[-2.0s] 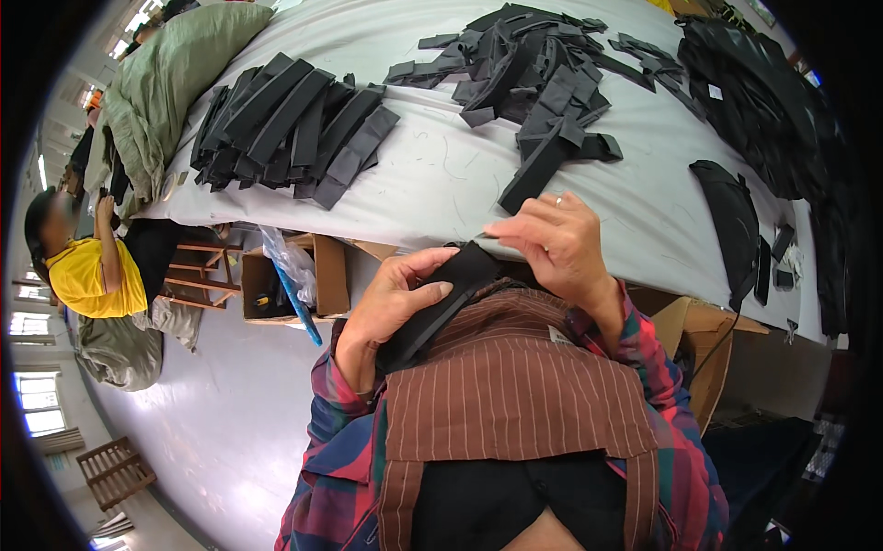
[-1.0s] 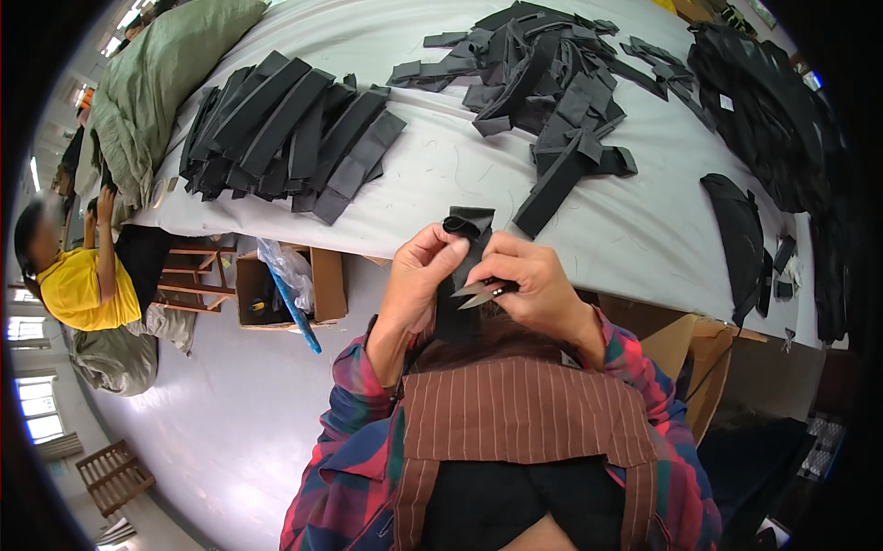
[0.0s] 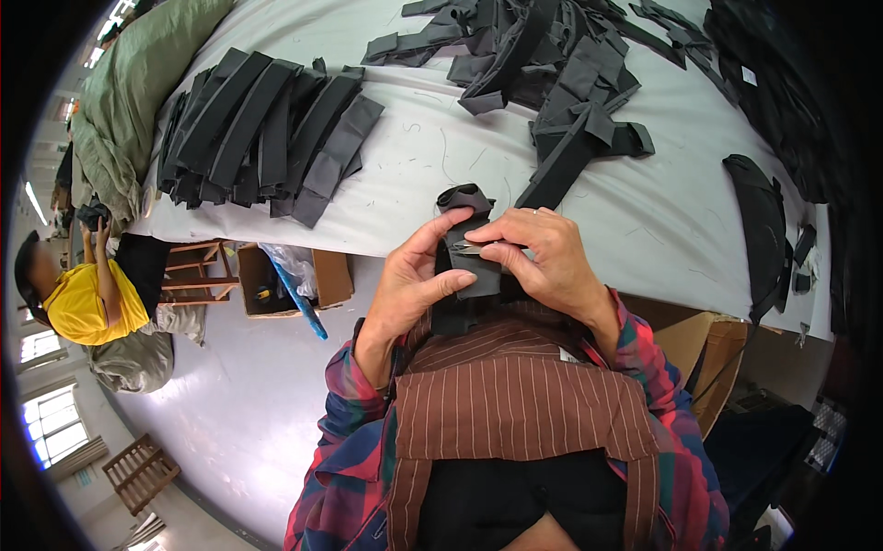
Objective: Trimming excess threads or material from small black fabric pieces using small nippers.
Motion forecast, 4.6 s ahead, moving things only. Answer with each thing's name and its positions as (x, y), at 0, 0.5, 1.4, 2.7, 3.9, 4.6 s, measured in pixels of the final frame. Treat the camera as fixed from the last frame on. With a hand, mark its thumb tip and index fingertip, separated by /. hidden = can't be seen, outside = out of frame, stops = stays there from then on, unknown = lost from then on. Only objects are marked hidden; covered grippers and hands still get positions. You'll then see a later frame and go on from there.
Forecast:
black fabric strap piece: (465, 262) (470, 260) (471, 259) (442, 255) (480, 259) (455, 236)
small thread nippers: (483, 249) (488, 242) (480, 244) (521, 234) (517, 211) (498, 259)
left hand: (475, 279)/(465, 211) (477, 282)/(472, 213) (482, 281)/(475, 217) (438, 264)/(443, 207) (473, 295)/(468, 231) (445, 214)/(455, 212)
right hand: (485, 251)/(480, 241) (488, 246)/(482, 237) (490, 248)/(495, 241) (507, 243)/(506, 226) (492, 218)/(498, 201) (505, 249)/(476, 228)

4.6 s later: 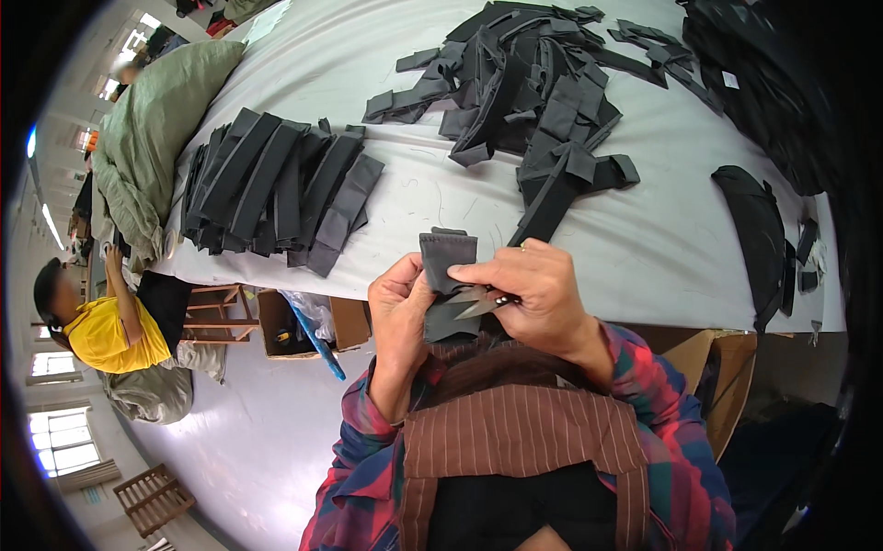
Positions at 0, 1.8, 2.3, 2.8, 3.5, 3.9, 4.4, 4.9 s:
black fabric strap piece: (447, 282) (458, 303) (465, 307) (469, 310) (461, 310) (445, 275) (432, 267) (431, 263)
small thread nippers: (486, 300) (491, 263) (479, 274) (483, 276) (476, 280) (504, 268) (477, 293) (475, 296)
left hand: (438, 263)/(447, 260) (441, 275)/(450, 275) (449, 284)/(454, 284) (454, 288)/(460, 287) (447, 284)/(457, 286) (447, 304)/(446, 285) (443, 291)/(425, 292) (444, 290)/(429, 291)
right hand: (493, 291)/(463, 275) (504, 271)/(488, 249) (502, 280)/(487, 262) (496, 282)/(484, 261) (500, 282)/(485, 273) (502, 285)/(497, 262) (479, 305)/(475, 290) (474, 306)/(476, 291)

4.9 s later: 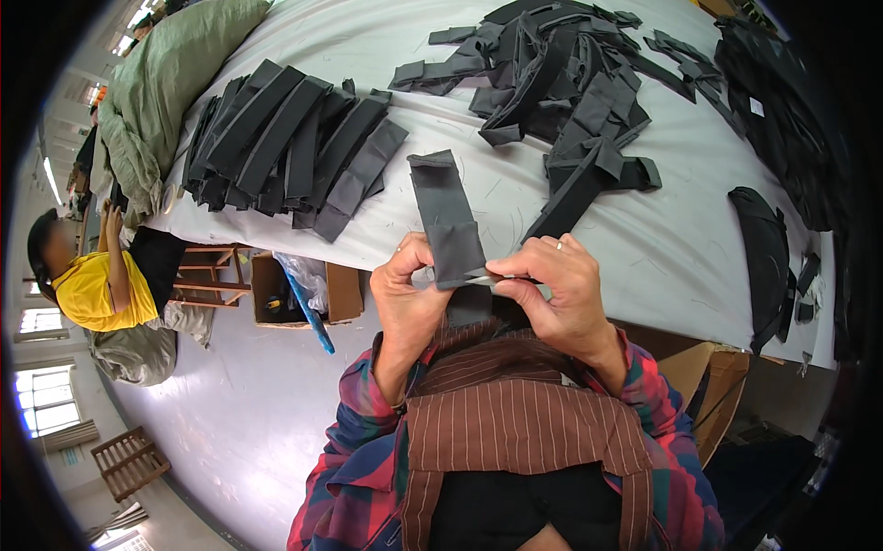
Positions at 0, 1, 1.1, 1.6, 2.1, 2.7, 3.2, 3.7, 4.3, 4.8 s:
small thread nippers: (497, 277) (504, 272) (508, 269) (505, 266) (508, 261) (497, 266) (486, 262) stops
left hand: (461, 268)/(446, 267) (460, 261)/(441, 267) (458, 264)/(439, 270) (455, 260)/(439, 267) (455, 255)/(433, 265) (452, 260)/(434, 269) (449, 253)/(430, 258) (448, 256)/(430, 260) (451, 253)/(433, 267) (451, 257)/(434, 269)
right hand: (494, 287)/(499, 272) (505, 280)/(509, 267) (506, 277)/(511, 266) (506, 274)/(510, 261) (505, 272)/(513, 256) (497, 276)/(502, 261) (488, 272)/(490, 255) (488, 273)/(492, 255) (492, 277)/(496, 259) (487, 280)/(491, 262)

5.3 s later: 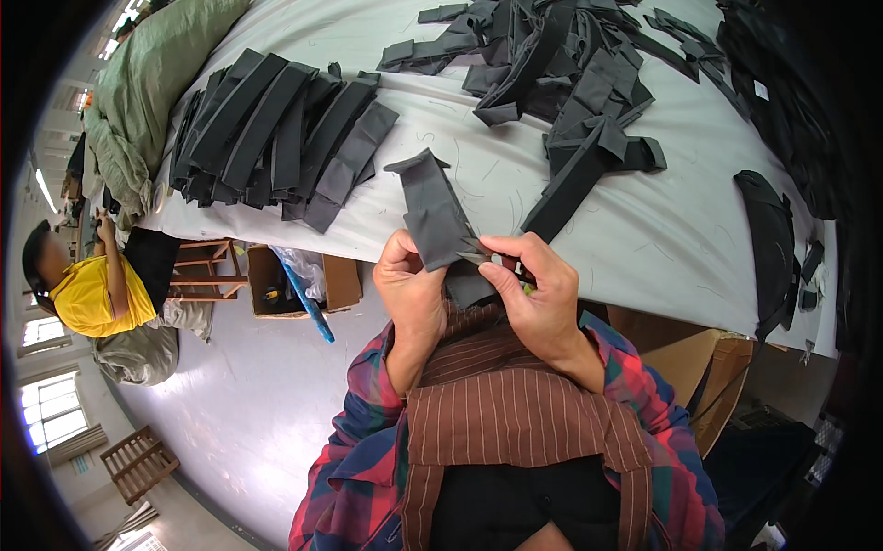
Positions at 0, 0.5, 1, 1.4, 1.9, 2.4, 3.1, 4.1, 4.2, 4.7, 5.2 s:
black fabric strap piece: (440, 229) (441, 220) (461, 223) (467, 224) (451, 220) (442, 215) (478, 259) (466, 220) (468, 223) (465, 214) (470, 227)
small thread nippers: (497, 259) (503, 261) (520, 271) (522, 270) (539, 253) (518, 259) (524, 242) (523, 242) (524, 257) (514, 266) (506, 281)
left hand: (453, 243)/(431, 253) (457, 246)/(437, 260) (474, 263)/(456, 240) (479, 260)/(462, 235) (459, 247)/(445, 228) (460, 250)/(444, 260) (468, 240)/(470, 263) (476, 260)/(465, 247) (478, 260)/(463, 242) (475, 253)/(457, 231) (450, 245)/(460, 219)
right hand: (484, 268)/(488, 244) (488, 273)/(494, 241) (501, 280)/(517, 247) (504, 282)/(520, 253) (518, 261)/(529, 234) (505, 271)/(513, 240) (499, 255)/(501, 256) (493, 252)/(488, 226) (494, 265)/(490, 248) (497, 274)/(489, 261) (509, 270)/(487, 258)

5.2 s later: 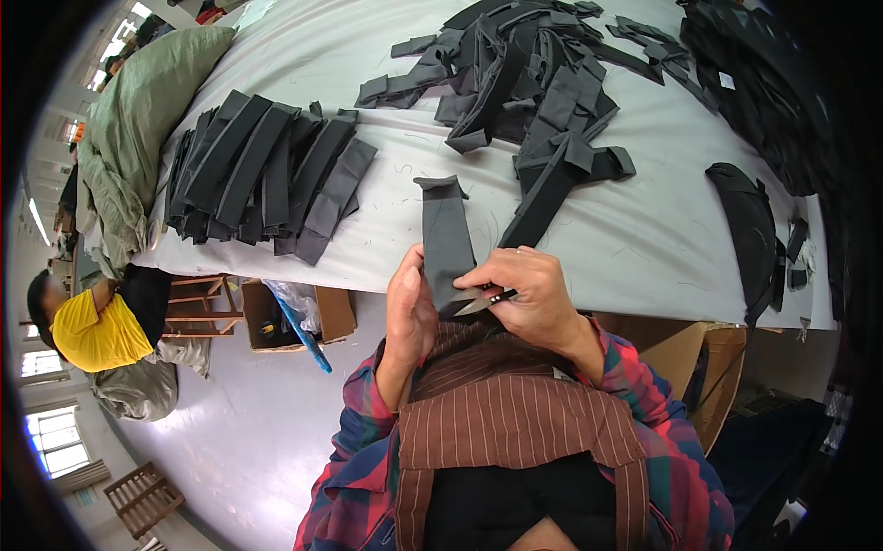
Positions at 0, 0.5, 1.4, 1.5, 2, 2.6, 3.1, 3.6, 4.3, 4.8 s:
black fabric strap piece: (448, 251) (449, 251) (464, 258) (464, 258) (461, 264) (481, 253) (434, 262) (452, 264) (459, 257) (458, 257)
small thread nippers: (486, 298) (499, 251) (477, 271) (475, 274) (510, 240) (522, 233) (512, 253) (490, 272) (500, 272) (499, 269)
left hand: (431, 269)/(439, 244) (453, 278)/(449, 252) (468, 295)/(470, 274) (467, 297)/(471, 277) (463, 306)/(465, 285) (462, 285)/(446, 236) (453, 250)/(440, 242) (460, 250)/(454, 234) (471, 250)/(458, 237) (461, 248)/(455, 237)
right hand: (489, 288)/(466, 278) (494, 262)/(494, 247) (477, 276)/(481, 263) (477, 278)/(481, 266) (499, 247)/(502, 231) (496, 252)/(490, 224) (496, 259)/(491, 247) (491, 281)/(488, 266) (513, 279)/(509, 263) (513, 276)/(505, 260)

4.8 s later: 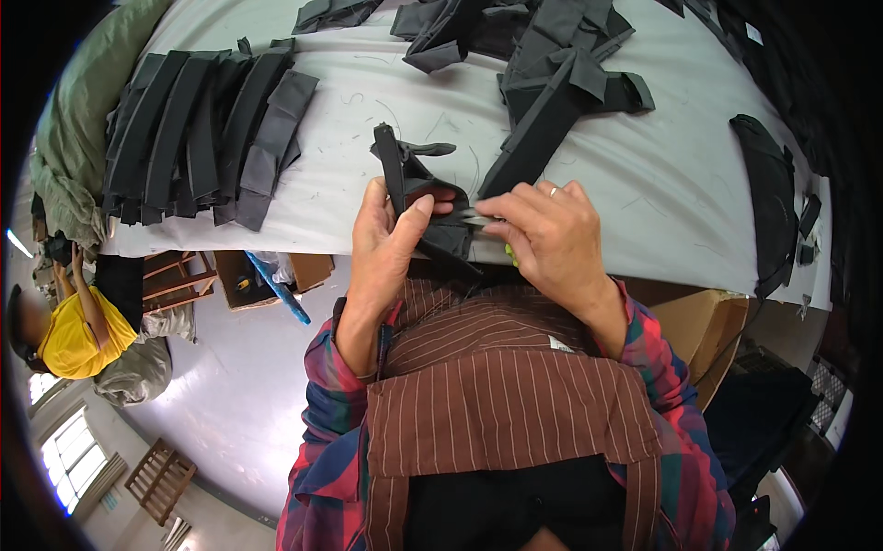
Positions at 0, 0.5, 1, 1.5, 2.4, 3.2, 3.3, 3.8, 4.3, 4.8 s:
black fabric strap piece: (428, 207) (425, 208) (422, 204) (424, 205) (388, 236) (339, 305) (343, 312) (323, 301) (399, 217) (625, 119)
small thread nippers: (481, 219) (468, 229) hidden hidden (497, 243) (464, 257) (455, 265) (497, 227) (474, 214) hidden
left hand: (430, 196)/(423, 180) (430, 202)/(422, 183) (430, 202)/(422, 183) (430, 202)/(422, 186) (385, 229)/(377, 200) (336, 285)/(364, 276) (356, 289)/(385, 275) (320, 264)/(350, 246) (371, 201)/(368, 161) (555, 159)/(525, 73)
right hand: (499, 227)/(489, 209) (483, 229)/(473, 219) (482, 228)/(459, 215) (474, 227)/(456, 218) (465, 273)/(464, 205) (445, 274)/(441, 270) (435, 278)/(441, 276) (497, 236)/(488, 220) (442, 251)/(436, 218) (635, 166)/(624, 133)

